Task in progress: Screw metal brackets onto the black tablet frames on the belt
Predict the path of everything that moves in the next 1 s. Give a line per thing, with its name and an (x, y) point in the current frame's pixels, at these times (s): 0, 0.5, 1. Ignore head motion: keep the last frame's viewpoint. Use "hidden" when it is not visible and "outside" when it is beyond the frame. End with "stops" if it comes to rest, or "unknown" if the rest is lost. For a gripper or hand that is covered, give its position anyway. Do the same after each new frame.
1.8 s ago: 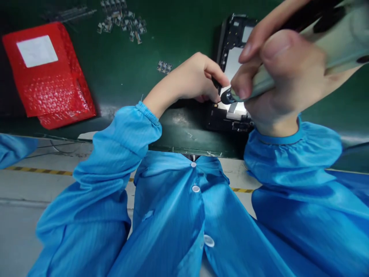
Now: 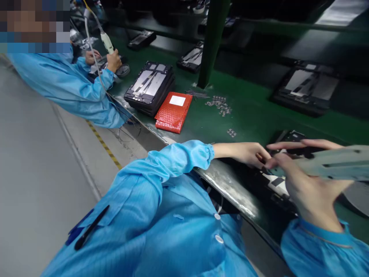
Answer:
pale green electric screwdriver: (329, 164) outside outside

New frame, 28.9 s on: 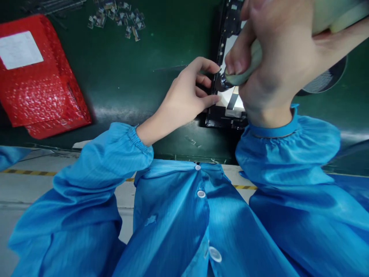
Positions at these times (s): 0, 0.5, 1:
black tablet frame with silver panels: (232, 69) (230, 76) (255, 63)

